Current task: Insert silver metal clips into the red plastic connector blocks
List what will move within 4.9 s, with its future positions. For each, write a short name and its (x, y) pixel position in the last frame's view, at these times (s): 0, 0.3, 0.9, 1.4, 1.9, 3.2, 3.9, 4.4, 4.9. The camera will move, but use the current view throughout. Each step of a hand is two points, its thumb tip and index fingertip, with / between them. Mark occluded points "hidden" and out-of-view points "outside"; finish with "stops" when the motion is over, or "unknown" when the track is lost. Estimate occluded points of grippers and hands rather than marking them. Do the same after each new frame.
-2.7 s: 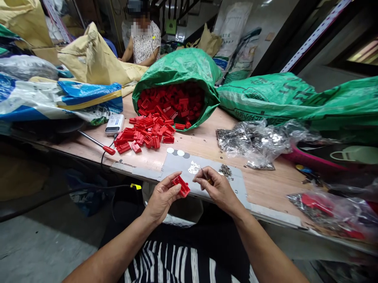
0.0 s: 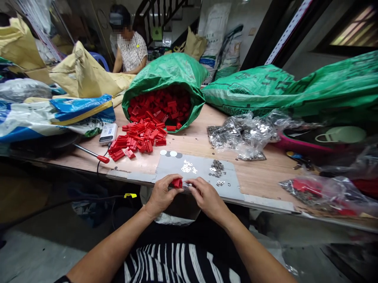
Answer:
red plastic connector block: (177, 183) (171, 184) (176, 194) (171, 204) hidden hidden hidden hidden hidden
red plastic connector block: hidden hidden hidden hidden hidden (136, 157) (166, 178) (171, 185) (171, 187)
small yellow-handled screwdriver: (190, 186) (195, 188) (186, 192) (229, 183) (225, 183) (232, 176) (186, 176) (185, 183) (185, 183)
left hand: (181, 188)/(183, 178) (177, 185)/(174, 180) (171, 184)/(175, 188) (173, 199)/(171, 202) (176, 205)/(178, 198) (138, 164)/(140, 163) (165, 182)/(169, 169) (169, 188)/(175, 180) (168, 190)/(175, 182)
right hand: (191, 187)/(184, 183) (195, 190)/(189, 182) (184, 194)/(176, 189) (219, 180)/(218, 179) (220, 183)/(217, 181) (221, 174)/(224, 172) (181, 176)/(180, 177) (182, 183)/(179, 184) (182, 185)/(178, 187)

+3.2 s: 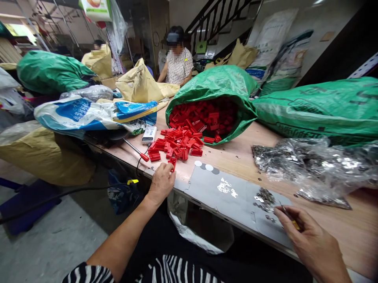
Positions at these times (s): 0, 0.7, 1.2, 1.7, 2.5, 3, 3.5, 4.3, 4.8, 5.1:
red plastic connector block: (172, 164) (204, 195) (210, 205) (210, 208) (216, 225) (220, 234) (213, 213) (205, 205) (204, 203) (205, 199)
small yellow-handled screwdriver: (292, 219) (229, 201) (225, 208) (226, 208) (235, 217) (240, 230) (241, 189) (226, 176) (226, 173) (233, 190)
small silver metal clip: hidden (216, 197) (217, 203) (218, 205) hidden hidden hidden hidden hidden hidden
left hand: (173, 171)/(174, 170) (202, 199)/(208, 186) (206, 208)/(216, 202) (206, 210)/(216, 203) (214, 227)/(225, 223) (221, 242)/(219, 227) (214, 221)/(208, 206) (206, 210)/(203, 196) (206, 206)/(203, 192) (206, 203)/(204, 185)
right hand: (274, 211)/(276, 209) (222, 199)/(221, 199) (222, 207)/(218, 207) (223, 209)/(217, 210) (222, 219)/(228, 219) (232, 238)/(230, 228) (236, 191)/(234, 193) (224, 181)/(224, 183) (226, 179)/(224, 177) (225, 191)/(221, 191)

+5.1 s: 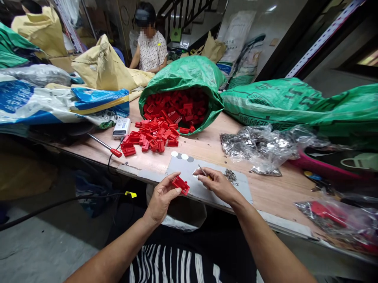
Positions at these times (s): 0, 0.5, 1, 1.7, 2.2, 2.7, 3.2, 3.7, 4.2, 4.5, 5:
red plastic connector block: (181, 186) (188, 189) (188, 190) (180, 182) (179, 182) (178, 183) (183, 189) (182, 193) (185, 197) (184, 211) hidden
small yellow-handled screwdriver: (204, 173) (204, 190) (206, 190) (194, 190) (190, 190) (191, 187) (193, 193) (194, 193) (196, 195) (211, 182) (249, 187)
left hand: (182, 188)/(180, 172) (192, 195)/(192, 178) (190, 193)/(189, 177) (183, 189)/(187, 176) (184, 189)/(188, 176) (183, 189)/(185, 178) (180, 183)/(178, 186) (178, 185)/(182, 187) (180, 186)/(183, 190) (191, 214)/(189, 207) (174, 185)/(174, 176)
right hand: (198, 175)/(195, 175) (194, 193)/(198, 192) (198, 191)/(203, 193) (194, 191)/(190, 188) (192, 191)/(188, 190) (192, 190)/(187, 185) (190, 196)/(184, 183) (192, 194)/(183, 188) (194, 193)/(185, 190) (211, 183)/(205, 179) (242, 185)/(239, 184)

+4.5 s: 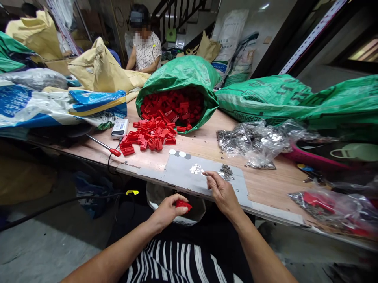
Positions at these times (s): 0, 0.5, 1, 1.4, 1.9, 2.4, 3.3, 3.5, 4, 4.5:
red plastic connector block: hidden hidden hidden hidden (152, 146) (186, 173) (188, 191) (188, 193) (189, 198) (190, 199)
small yellow-handled screwdriver: (208, 176) (244, 180) (240, 190) (237, 186) (245, 188) (235, 187) (204, 184) (203, 188) (203, 193) (207, 190)
small silver metal clip: hidden hidden hidden hidden hidden hidden (193, 181) (194, 185) (194, 191) hidden
left hand: (190, 208)/(187, 202) (172, 180)/(172, 173) (145, 143)/(142, 133) (157, 146)/(150, 134) (155, 149)/(156, 146) (188, 180)/(187, 176) (185, 186)/(191, 178) (186, 187)/(191, 183) (188, 188)/(194, 189) (189, 191)/(192, 186)
right hand: (207, 177)/(202, 174) (237, 178)/(235, 177) (230, 186)/(229, 185) (229, 185)/(229, 185) (236, 184)/(234, 183) (229, 186)/(228, 185) (198, 184)/(197, 184) (197, 187)/(196, 189) (197, 191)/(196, 196) (197, 193)/(199, 193)

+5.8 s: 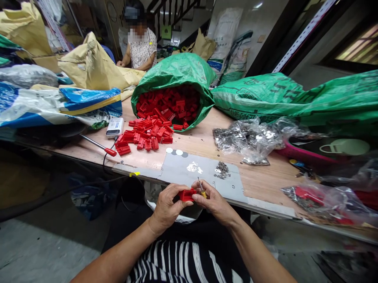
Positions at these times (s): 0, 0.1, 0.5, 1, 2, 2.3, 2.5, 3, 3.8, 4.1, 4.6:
red plastic connector block: (188, 195) (187, 196) (180, 185) (177, 181) (182, 181) (181, 181) (179, 180) (179, 180) (178, 180) (177, 182) (180, 186)
small yellow-handled screwdriver: (202, 189) (201, 189) (203, 171) (199, 163) (195, 186) (202, 182) (196, 182) (192, 185) (194, 182) (194, 188) (190, 188)
left hand: (192, 202)/(192, 190) (191, 203)/(191, 191) (183, 187)/(181, 175) (179, 183)/(176, 169) (183, 182)/(183, 169) (183, 184)/(182, 171) (185, 187)/(183, 175) (184, 186)/(187, 173) (184, 186)/(184, 176) (182, 180)/(180, 177) (176, 178)/(180, 181)
right hand: (194, 195)/(193, 189) (194, 196)/(193, 190) (197, 172)/(196, 170) (197, 166)/(197, 167) (188, 190)/(187, 191) (192, 186)/(192, 182) (195, 183)/(189, 181) (191, 186)/(187, 185) (194, 183)/(189, 181) (192, 188)/(186, 178) (188, 190)/(180, 182)

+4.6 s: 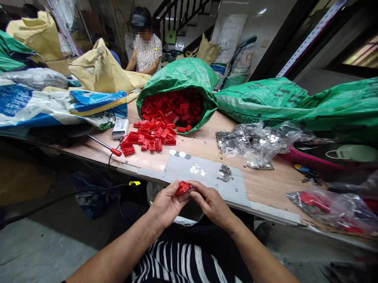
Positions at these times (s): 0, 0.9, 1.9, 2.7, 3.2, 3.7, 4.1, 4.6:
red plastic connector block: hidden hidden (174, 178) (186, 191) (184, 187) (185, 186) stops
small yellow-handled screwdriver: (194, 189) hidden hidden (222, 178) (232, 186) (224, 181) (231, 186) (223, 182)
small silver metal clip: hidden hidden hidden hidden hidden hidden (219, 183) (211, 180)
left hand: (179, 179)/(183, 183) (184, 205)/(183, 195) (172, 178)/(172, 173) (186, 188)/(184, 179) (186, 190)/(179, 181) (187, 191)/(181, 181) (188, 192)/(183, 182) (189, 191)/(187, 179)
right hand: (192, 192)/(184, 184) (169, 162)/(168, 154) (176, 185)/(173, 177) (218, 179)/(219, 177) (227, 185)/(224, 186) (221, 182)/(220, 184) (224, 184)/(223, 184) (215, 182)/(214, 183)

